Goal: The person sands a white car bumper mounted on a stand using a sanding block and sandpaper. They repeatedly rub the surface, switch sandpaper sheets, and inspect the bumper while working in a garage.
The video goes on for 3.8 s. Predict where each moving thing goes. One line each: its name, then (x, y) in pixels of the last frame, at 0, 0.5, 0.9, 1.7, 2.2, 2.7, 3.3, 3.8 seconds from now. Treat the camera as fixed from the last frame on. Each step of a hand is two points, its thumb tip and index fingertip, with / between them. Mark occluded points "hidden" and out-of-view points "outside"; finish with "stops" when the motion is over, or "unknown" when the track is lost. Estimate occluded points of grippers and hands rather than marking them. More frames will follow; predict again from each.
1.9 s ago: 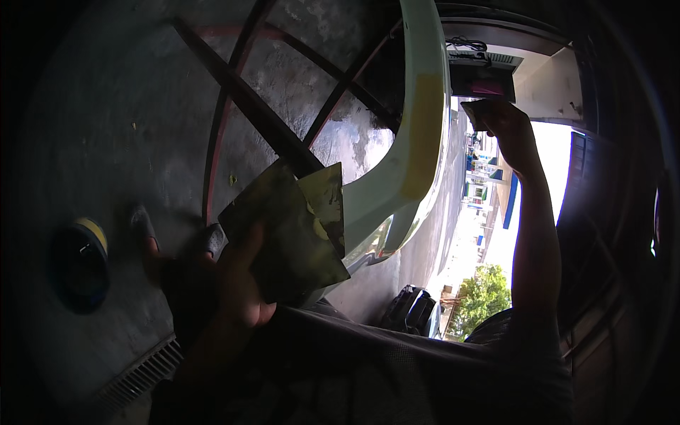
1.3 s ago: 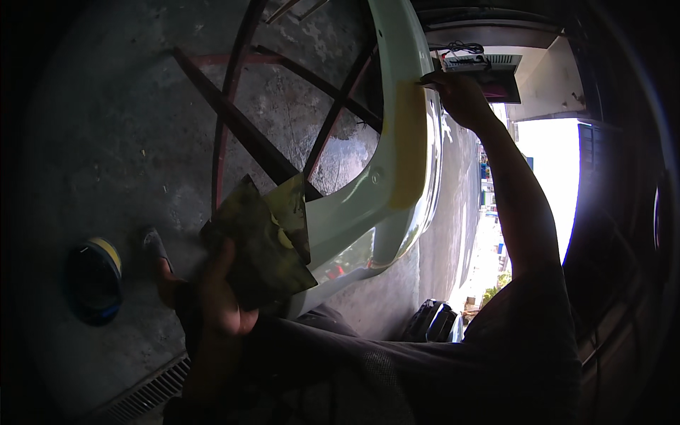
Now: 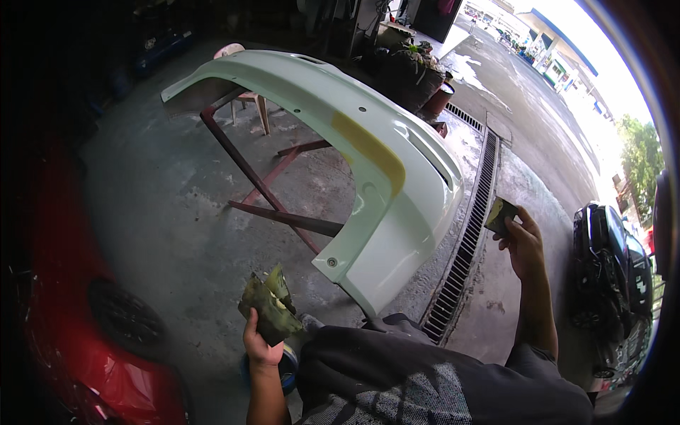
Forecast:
small dark putty spreader: (500, 217) (491, 357) (496, 397) outside outside (513, 423) (547, 392) (543, 384)
wide stained metal scraper blade: (266, 311) (405, 347) (452, 382) outside outside (495, 413) (536, 384) (546, 373)
wide metal scraper blade with yellow putty: (279, 287) (425, 319) (475, 348) outside outside (513, 391) (545, 366) (555, 359)
left hand: (250, 309)/(262, 291) (387, 345)/(404, 329) (445, 384)/(458, 361) outside outside (494, 414)/(501, 400) (537, 382)/(539, 374) (549, 367)/(549, 362)
right hand: (508, 219)/(503, 207) (487, 355)/(496, 351) (498, 395)/(503, 393) outside outside (514, 421)/(518, 419) (546, 393)/(551, 388) (543, 390)/(545, 384)

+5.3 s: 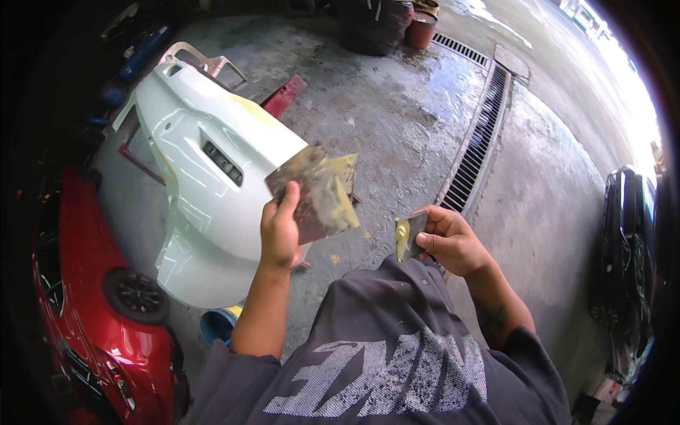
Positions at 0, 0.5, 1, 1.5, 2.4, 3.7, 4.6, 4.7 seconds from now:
small dark putty spreader: (409, 236) (361, 117) (298, 118) (303, 102) (330, 79) (323, 100) (333, 99) (330, 95)
wide stained metal scraper blade: (310, 195) (250, 220) (213, 179) (215, 164) (276, 105) (281, 102) (275, 112) (276, 111)
wide metal scraper blade with yellow putty: (341, 177) (259, 207) (216, 168) (226, 155) (283, 103) (289, 108) (283, 117) (283, 116)
left hand: (289, 181)/(310, 174) (230, 221)/(235, 207) (197, 172)/(195, 172) (197, 159)/(201, 156) (262, 99)/(258, 105) (269, 100)/(272, 94) (261, 106)/(262, 103) (262, 106)/(263, 102)
right hand: (418, 237)/(406, 224) (367, 115)/(358, 113) (300, 114)/(290, 117) (305, 98)/(297, 103) (332, 74)/(316, 82) (334, 104)/(324, 97) (344, 102)/(334, 96) (341, 99)/(332, 92)

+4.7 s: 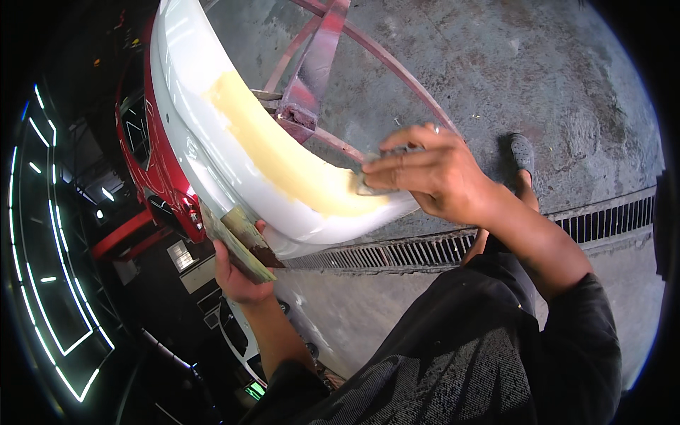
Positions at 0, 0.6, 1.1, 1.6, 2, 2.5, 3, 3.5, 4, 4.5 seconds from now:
small dark putty spreader: (370, 178) (368, 181) (378, 170) (378, 161) (331, 168) (368, 202) (358, 195) (343, 156) (344, 175) (361, 195)
wide metal scraper blade with yellow putty: (252, 235) (250, 232) (248, 233) (245, 231) (247, 228) (249, 229) (249, 228) (250, 224) (259, 215) (259, 212)
right hand: (403, 182)/(372, 177) (400, 183)/(369, 180) (403, 168)/(382, 167) (383, 155)/(371, 159) (356, 161)/(333, 155) (395, 201)/(368, 201) (395, 197)/(367, 196) (361, 165)/(351, 147) (355, 188)/(348, 165) (367, 205)/(357, 183)

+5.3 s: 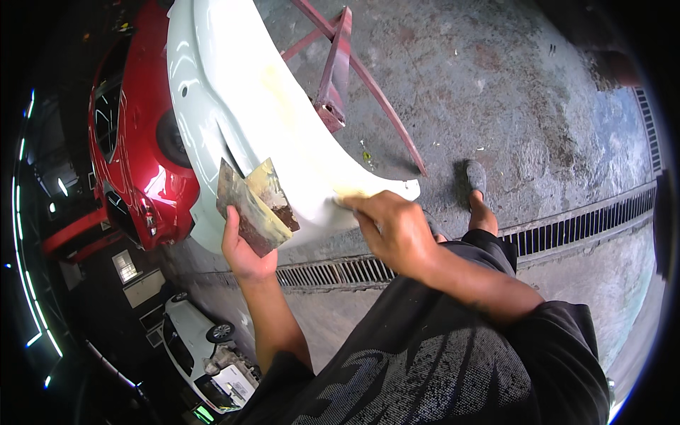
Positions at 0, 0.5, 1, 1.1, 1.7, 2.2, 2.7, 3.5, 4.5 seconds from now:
small dark putty spreader: (345, 203) (380, 165) (406, 188) (409, 190) (435, 145) (265, 77) (266, 69) (297, 108) (272, 84)
wide metal scraper blade with yellow putty: (273, 192) (268, 193) (269, 189) (268, 188) (267, 180) (264, 178) (270, 173) stops
right hand: (370, 210)/(355, 192) (387, 171)/(382, 157) (411, 197)/(407, 183) (419, 194)/(415, 181) (442, 148)/(436, 136) (272, 70)/(267, 73) (275, 68)/(267, 71) (305, 91)/(292, 94) (299, 79)/(278, 85)

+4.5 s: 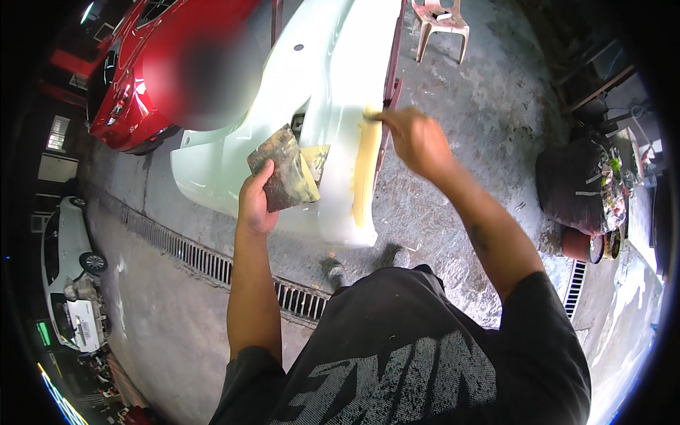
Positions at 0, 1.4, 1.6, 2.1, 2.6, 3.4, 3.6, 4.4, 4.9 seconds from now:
small dark putty spreader: (375, 116) (372, 101) (367, 155) (370, 109) (360, 130) (385, 281) (417, 349) hidden hidden
wide stained metal scraper blade: (283, 171) (280, 170) (281, 171) (275, 171) (271, 173) (270, 174) (243, 232) (242, 356) (213, 305)
wide metal scraper blade with yellow putty: (316, 160) (309, 161) (309, 161) (300, 161) (295, 161) (300, 157) (269, 225) (262, 358) (224, 303)
left hand: (266, 161)/(281, 152) (265, 161)/(280, 149) (266, 161)/(281, 149) (261, 162)/(274, 149) (257, 163)/(269, 150) (251, 167)/(271, 153) (228, 227)/(249, 210) (232, 352)/(244, 346) (201, 298)/(211, 292)
right hand: (392, 129)/(376, 120) (384, 110)/(375, 103) (383, 167)/(369, 156) (388, 126)/(380, 115) (385, 138)/(373, 126) (394, 291)/(386, 280) (415, 351)/(421, 349) (392, 376)/(396, 379) (369, 372)/(374, 376)

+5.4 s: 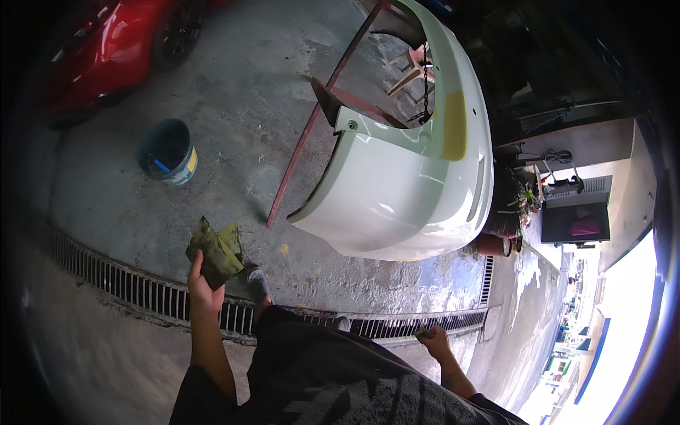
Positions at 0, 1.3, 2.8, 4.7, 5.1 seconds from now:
small dark putty spreader: (423, 335) (482, 123) stops
wide stained metal scraper blade: (212, 255) (213, 215) outside outside outside
wide metal scraper blade with yellow putty: (231, 240) (243, 207) outside outside outside
left hand: (197, 251)/(211, 239) (193, 202)/(214, 186) outside unknown
right hand: (417, 337)/(427, 336) (520, 182)/(512, 178) outside outside outside

